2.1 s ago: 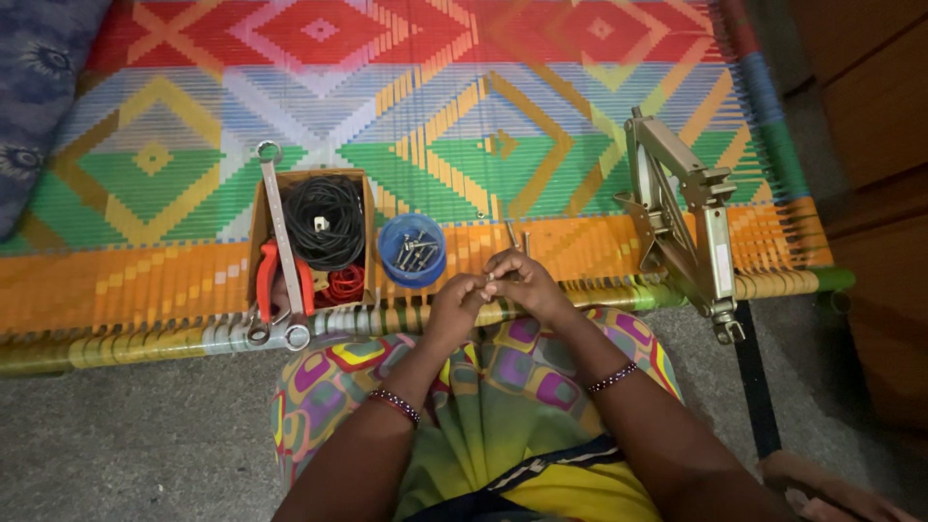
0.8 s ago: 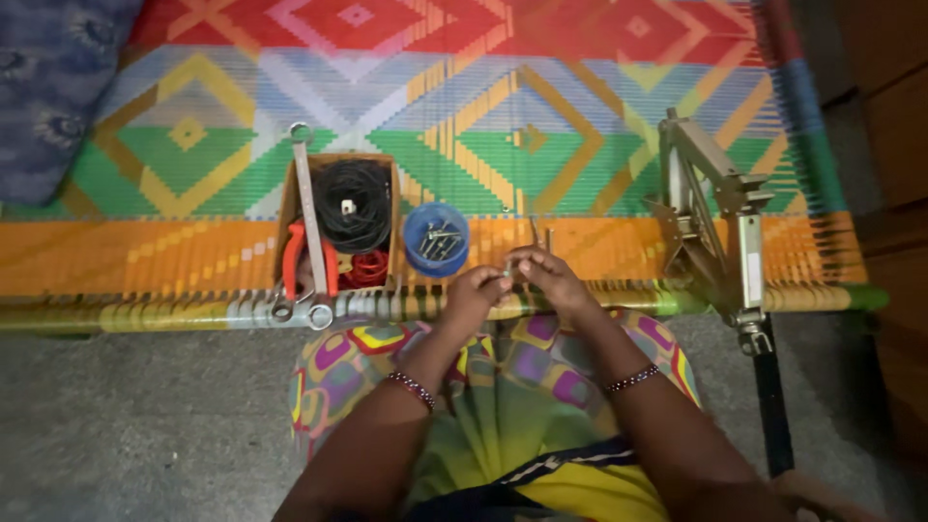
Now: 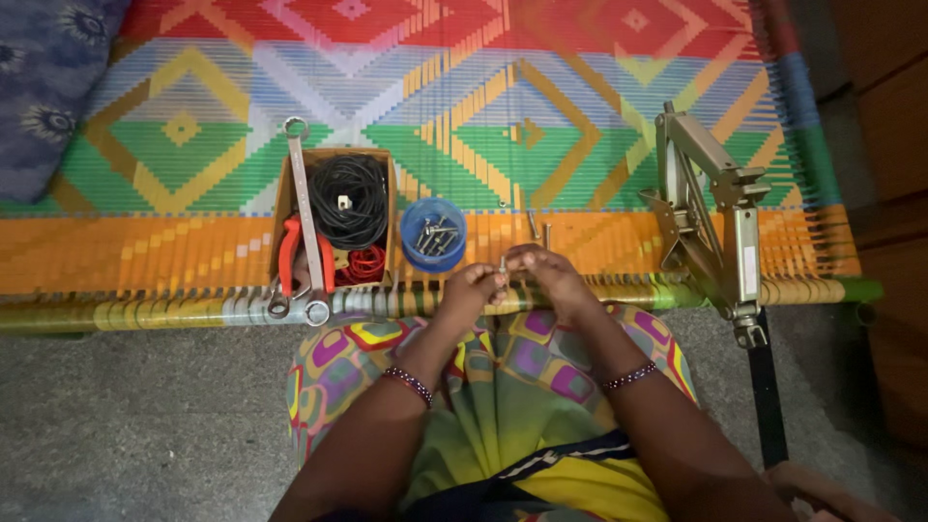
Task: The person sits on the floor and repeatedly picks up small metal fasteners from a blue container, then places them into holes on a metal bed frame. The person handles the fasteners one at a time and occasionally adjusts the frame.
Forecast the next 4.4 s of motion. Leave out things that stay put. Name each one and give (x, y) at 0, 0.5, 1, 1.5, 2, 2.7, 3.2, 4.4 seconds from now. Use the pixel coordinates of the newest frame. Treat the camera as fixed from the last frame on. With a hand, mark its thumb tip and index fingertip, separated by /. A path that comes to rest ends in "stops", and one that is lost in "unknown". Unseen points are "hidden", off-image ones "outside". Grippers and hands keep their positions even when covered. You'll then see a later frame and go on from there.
left hand: (499, 277)/(503, 276) (500, 278)/(503, 277) (503, 282)/(505, 278) (495, 272)/(505, 255) (496, 271)/(488, 269) (497, 273)/(495, 266) (488, 273)/(487, 269) (482, 270)/(483, 270)
right hand: (526, 257)/(510, 260) (522, 264)/(510, 265) (512, 274)/(501, 267) (510, 274)/(502, 271) (509, 276)/(503, 272) (515, 270)/(510, 267) (521, 260)/(508, 263) (548, 240)/(525, 240)

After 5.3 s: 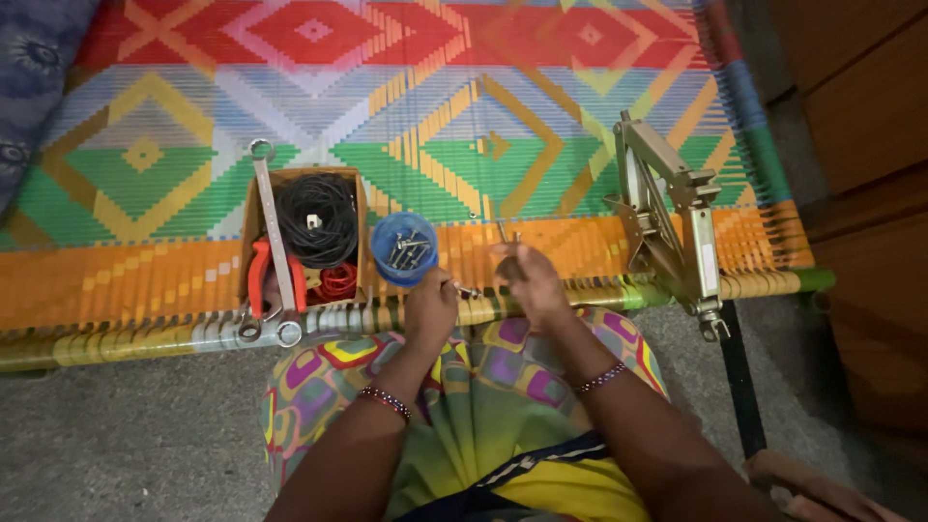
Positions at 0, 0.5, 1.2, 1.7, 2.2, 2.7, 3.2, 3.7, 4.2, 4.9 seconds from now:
left hand: (455, 280)/(448, 279) (454, 280)/(444, 281) (456, 276)/(444, 284) (458, 275)/(447, 289) (481, 298)/(470, 280) (464, 288)/(463, 285) (465, 291)/(463, 288) (464, 301)/(462, 295) (465, 298)/(460, 298) (446, 293)/(446, 296)
right hand: (522, 251)/(494, 254) (479, 276)/(466, 273) (486, 275)/(474, 271) (475, 292)/(470, 286) (482, 281)/(479, 278) (491, 267)/(483, 267) (481, 277)/(470, 271) (476, 306)/(475, 289) (479, 300)/(479, 290) (504, 276)/(503, 257)

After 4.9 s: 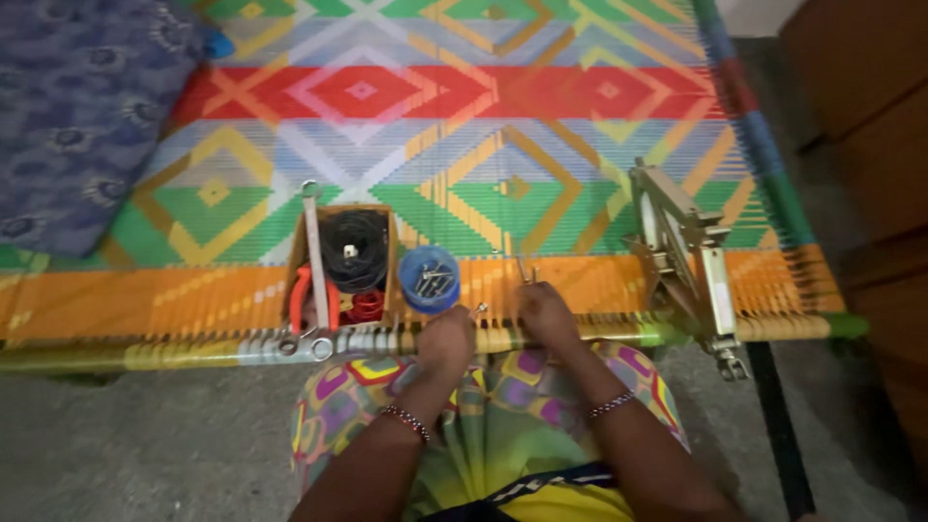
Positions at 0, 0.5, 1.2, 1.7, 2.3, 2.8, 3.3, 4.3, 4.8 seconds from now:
silver bolt with nut: (477, 310) (441, 274) hidden hidden hidden hidden hidden hidden hidden
silver bolt: (522, 270) (522, 270) (522, 270) (522, 270) (522, 270) (522, 270) (511, 285) (489, 316) (492, 310)
small silver nut: (494, 251) (494, 251) (494, 251) (494, 251) hidden hidden hidden hidden (505, 298)
left hand: (464, 322)/(465, 325) (437, 287)/(435, 280) (481, 325)/(485, 318) (476, 315)/(482, 309) (487, 321)/(485, 323) (486, 318)/(489, 309) (488, 329)/(490, 322) (489, 314)/(494, 313) (488, 320)/(492, 318)
right hand: (520, 309)/(519, 291) (548, 287)/(547, 280) (556, 286)/(555, 282) (556, 289)/(553, 283) (490, 271)/(486, 256) (539, 274)/(537, 272) (514, 285)/(523, 284) (518, 314)/(517, 304) (514, 294)/(511, 286)

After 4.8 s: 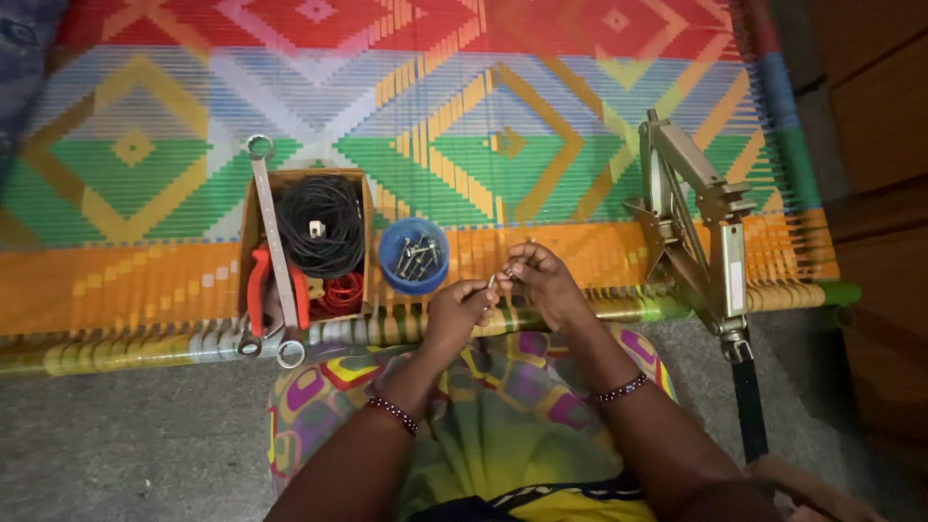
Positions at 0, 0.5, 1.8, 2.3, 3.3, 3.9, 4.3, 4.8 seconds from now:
silver bolt: (492, 283) (493, 285) (490, 294) (510, 304) (484, 282) (483, 278) (491, 283) (489, 283)
small silver nut: (508, 271) (497, 273) (494, 291) (516, 301) (487, 279) (491, 279) (493, 278) hidden
left hand: (487, 293)/(490, 289) (491, 293)/(496, 293) (486, 296)/(494, 297) (503, 310)/(503, 300) (487, 289)/(480, 288) (483, 285)/(485, 281) (488, 291)/(495, 287) (496, 296)/(488, 292)
right hand: (517, 264)/(512, 253) (504, 271)/(502, 255) (494, 283)/(488, 264) (497, 277)/(488, 260) (505, 291)/(500, 284) (512, 280)/(505, 270) (500, 278)/(489, 270) (493, 282)/(489, 277)

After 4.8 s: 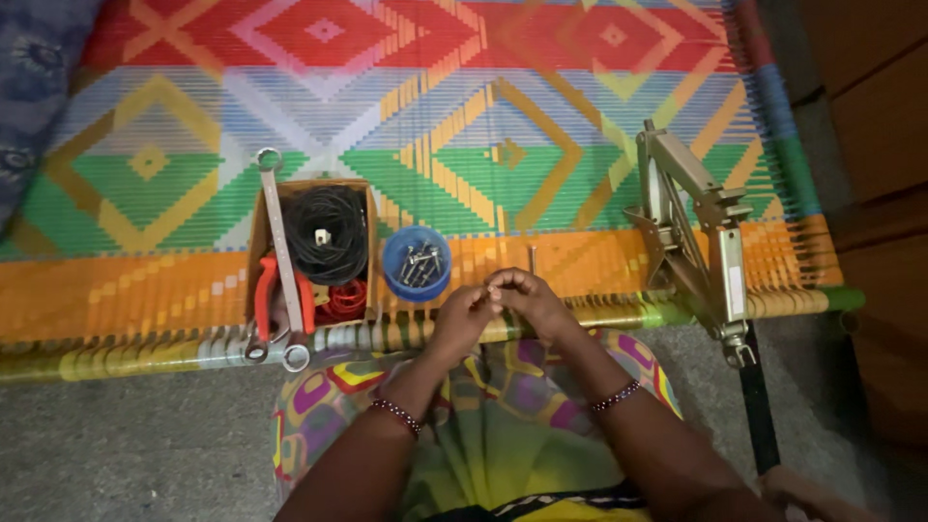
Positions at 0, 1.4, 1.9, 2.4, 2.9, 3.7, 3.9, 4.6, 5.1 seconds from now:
left hand: (498, 306)/(491, 301) (497, 302)/(496, 302) (495, 304)/(490, 299) (495, 300)/(497, 300) (494, 303)/(496, 302) (504, 311)/(488, 306) (498, 304)/(496, 303) (498, 307)/(499, 306) (472, 287)/(471, 277)

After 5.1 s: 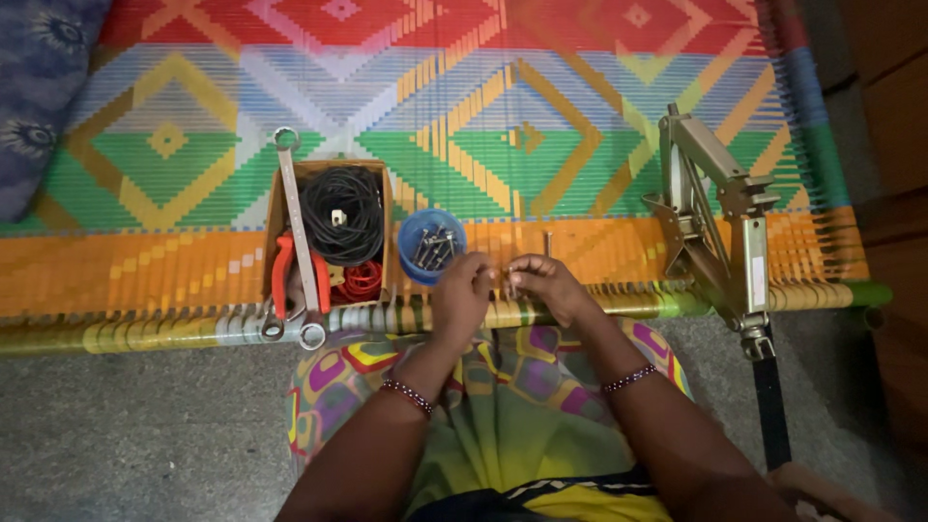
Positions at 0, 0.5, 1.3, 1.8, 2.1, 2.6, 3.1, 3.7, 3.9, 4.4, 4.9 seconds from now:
left hand: (487, 270)/(486, 259) (494, 274)/(492, 271) (488, 273)/(482, 277) (486, 276)/(482, 275) (488, 274)/(482, 275) (490, 273)/(484, 275) (488, 275)/(480, 276) (488, 270)/(481, 271) (486, 269)/(479, 277) (504, 275)/(500, 268) (497, 278)/(493, 277)
right hand: (513, 276)/(508, 272) (512, 273)/(509, 274) (528, 256)/(519, 261) (537, 248)/(523, 250) (517, 268)/(507, 268) (516, 266)/(503, 274) (521, 261)/(508, 267) (511, 270)/(505, 275) (510, 277)/(509, 273) (515, 270)/(511, 270) (552, 240)/(537, 245)

